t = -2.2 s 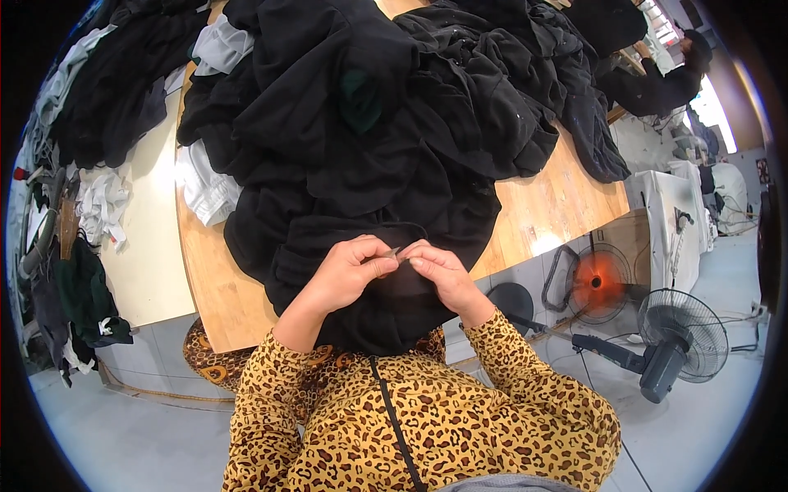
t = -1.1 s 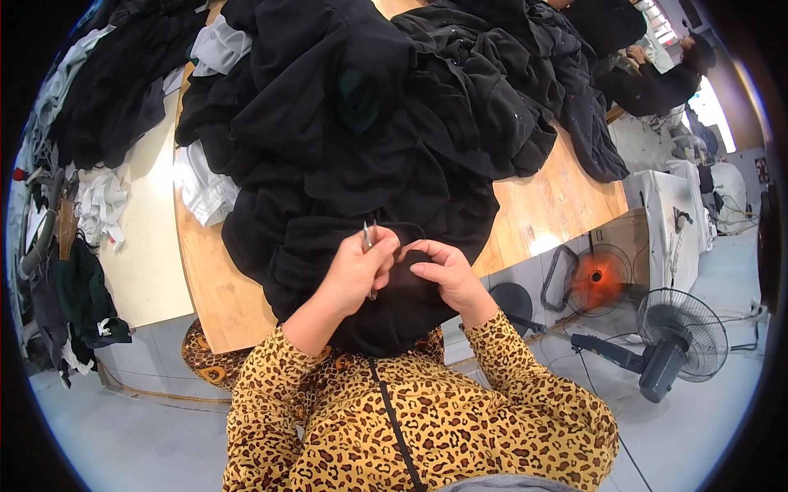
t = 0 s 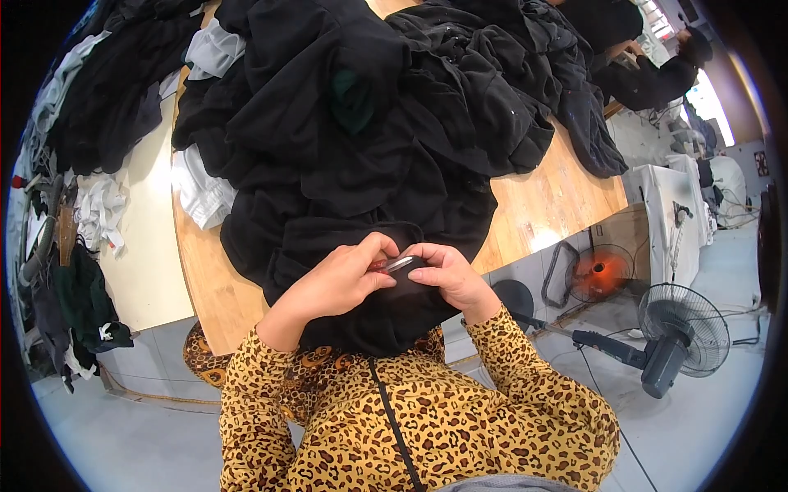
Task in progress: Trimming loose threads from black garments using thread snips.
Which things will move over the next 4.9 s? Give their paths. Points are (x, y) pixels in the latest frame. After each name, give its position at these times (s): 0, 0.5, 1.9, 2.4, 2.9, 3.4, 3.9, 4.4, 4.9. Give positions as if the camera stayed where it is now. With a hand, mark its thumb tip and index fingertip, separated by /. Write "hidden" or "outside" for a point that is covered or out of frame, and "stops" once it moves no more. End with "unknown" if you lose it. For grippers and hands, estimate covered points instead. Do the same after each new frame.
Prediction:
red-handled metal thread snips: (384, 267) (379, 268) (364, 258) (370, 261) (355, 259) (382, 285) (384, 289) (387, 283) (384, 290)
left hand: (391, 279)/(391, 254) (389, 278)/(389, 246) (399, 268)/(402, 249) (403, 267)/(399, 255) (390, 258)/(374, 222) (397, 266)/(398, 262) (402, 263)/(401, 270) (403, 258)/(402, 264) (404, 261)/(402, 271)
right hand: (411, 272)/(400, 260) (411, 273)/(401, 260) (423, 265)/(419, 240) (416, 257)/(417, 249) stops

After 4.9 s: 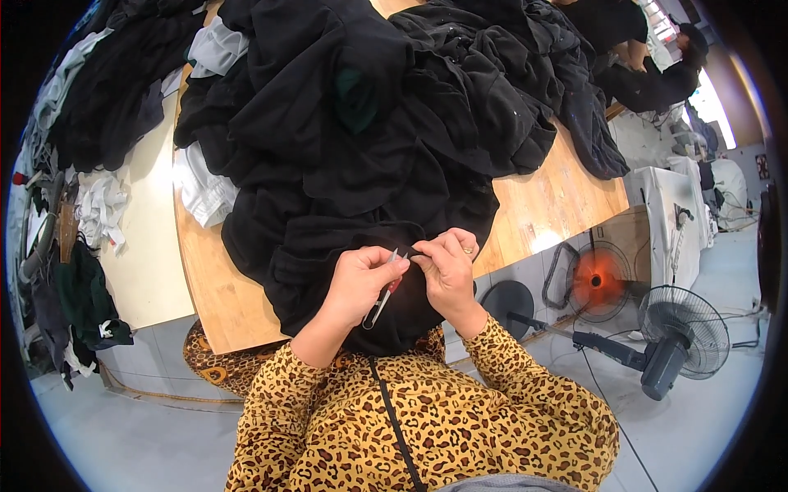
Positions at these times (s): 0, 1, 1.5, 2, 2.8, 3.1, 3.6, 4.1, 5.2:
red-handled metal thread snips: (385, 289) (393, 287) (397, 286) (389, 279) (373, 276) (375, 279) (373, 280) hidden hidden
left hand: (405, 260)/(403, 270) (400, 269)/(404, 257) (392, 276)/(404, 263) (391, 264)/(400, 252) (392, 259)/(394, 253) (394, 263)/(397, 258) (394, 264)/(394, 258) (389, 247)/(388, 246) (389, 266)/(387, 254)
right hand: (416, 257)/(418, 246) (429, 258)/(442, 261) (428, 255)/(442, 256) (422, 255)/(411, 228) (412, 255)/(408, 226) (407, 263)/(396, 233) (403, 264)/(406, 241) (397, 265)/(406, 247) (412, 261)/(414, 245)

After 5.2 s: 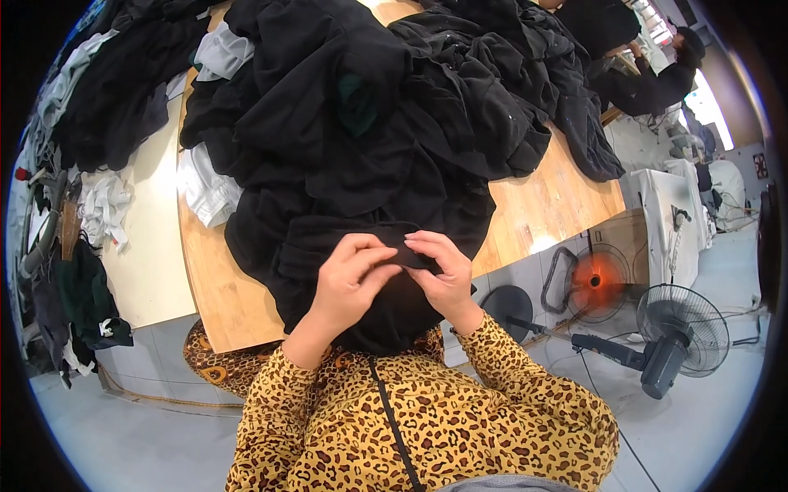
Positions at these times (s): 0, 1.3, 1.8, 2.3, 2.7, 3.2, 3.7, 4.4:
red-handled metal thread snips: hidden hidden (374, 277) (378, 275) (382, 274) (386, 273) (340, 241) (387, 273)
left hand: (387, 264)/(385, 253) (397, 274)/(396, 263) (392, 274)/(389, 273) (386, 251)/(386, 252) (397, 259)/(396, 248) (387, 264)/(389, 261) (365, 244)/(346, 198) (403, 282)/(387, 259)
right hand: (409, 260)/(412, 244) (411, 264)/(415, 261) (415, 267)/(413, 265) (404, 266)/(407, 262) (403, 269)/(407, 264) (400, 276)/(403, 271) (408, 252)/(413, 251) (412, 262)/(413, 259)

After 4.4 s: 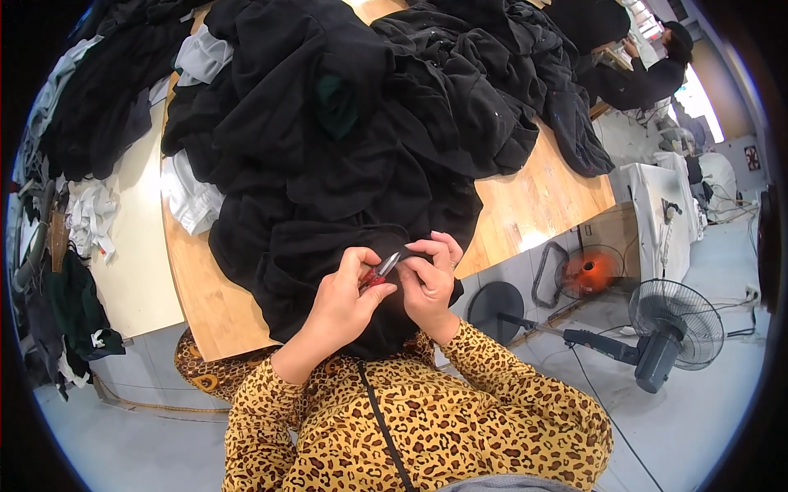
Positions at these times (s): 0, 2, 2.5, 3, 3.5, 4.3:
red-handled metal thread snips: (373, 277) (341, 270) (341, 267) (339, 265) (338, 266) (350, 259)
left hand: (390, 286)/(372, 263) (370, 277)/(367, 256) (371, 274)/(360, 261) (369, 269)/(362, 255) (370, 264)/(370, 244) (375, 261)/(373, 230)
right hand: (398, 265)/(399, 262) (388, 278)/(386, 246) (383, 271)/(380, 242) (383, 264)/(382, 252) (386, 260)/(383, 250) (393, 242)/(384, 244)

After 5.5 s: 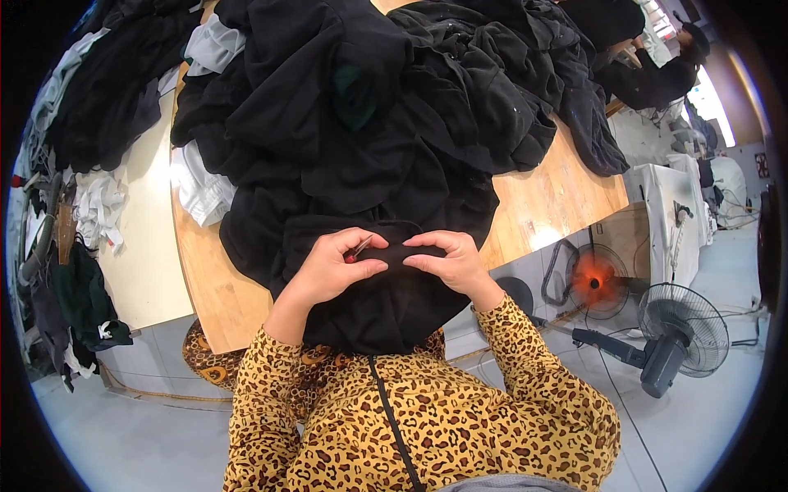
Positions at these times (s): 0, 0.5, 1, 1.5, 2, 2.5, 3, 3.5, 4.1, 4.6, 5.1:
red-handled metal thread snips: (353, 253) (377, 265) (377, 250) (385, 255) (392, 260) (389, 255) (385, 261) (392, 258) (395, 259) (392, 260) (369, 243)
left hand: (382, 268)/(381, 244) (387, 261)/(393, 246) (398, 246)/(391, 242) (392, 237)/(390, 239) (399, 249)/(396, 245) (402, 238)/(394, 234) (392, 270)/(387, 235) (398, 265)/(387, 247) (399, 268)/(388, 250) (399, 266)/(386, 239) (405, 263)/(402, 234)
right hand: (409, 262)/(408, 245) (408, 260)/(408, 249) (408, 258)/(408, 247) (407, 254)/(407, 245) (410, 252)/(410, 236) (407, 241)/(408, 232) (416, 225)/(414, 227) (419, 227)/(417, 230) (418, 227)/(418, 229) (429, 221)/(425, 225) (410, 271)/(416, 223)

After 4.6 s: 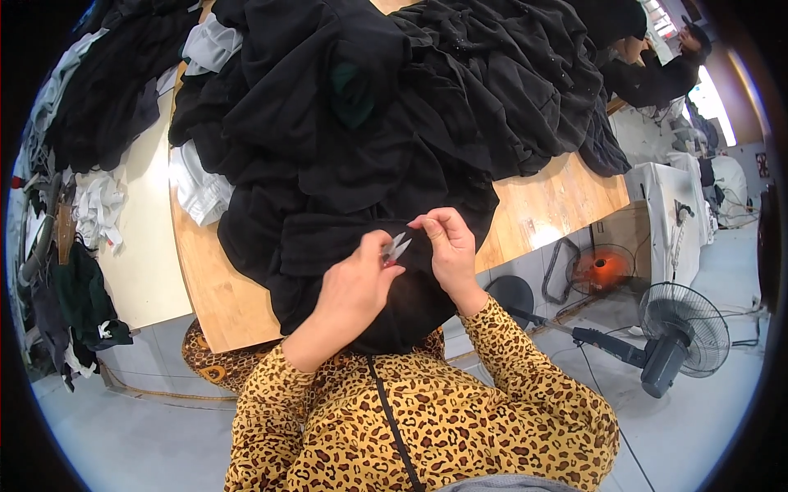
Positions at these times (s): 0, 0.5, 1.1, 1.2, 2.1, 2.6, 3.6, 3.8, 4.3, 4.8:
red-handled metal thread snips: (388, 258) (365, 241) (364, 249) (361, 255) (368, 230) (376, 266) (363, 261) (389, 260) (377, 260) (383, 267)
left hand: (395, 264)/(382, 238) (401, 262)/(398, 233) (391, 265)/(392, 248) (392, 263)/(391, 243) (392, 233)/(389, 241) (392, 274)/(374, 247) (388, 259)/(380, 232) (394, 250)/(391, 248) (384, 271)/(375, 231) (393, 273)/(381, 250)
right hand: (425, 219)/(422, 223) (406, 269)/(413, 221) (403, 260)/(403, 244) (404, 259)/(404, 245) (404, 260)/(404, 251) (404, 253)/(403, 246) (409, 261)/(409, 245) (405, 263)/(403, 247) (405, 254)/(402, 246) (407, 254)/(409, 239)

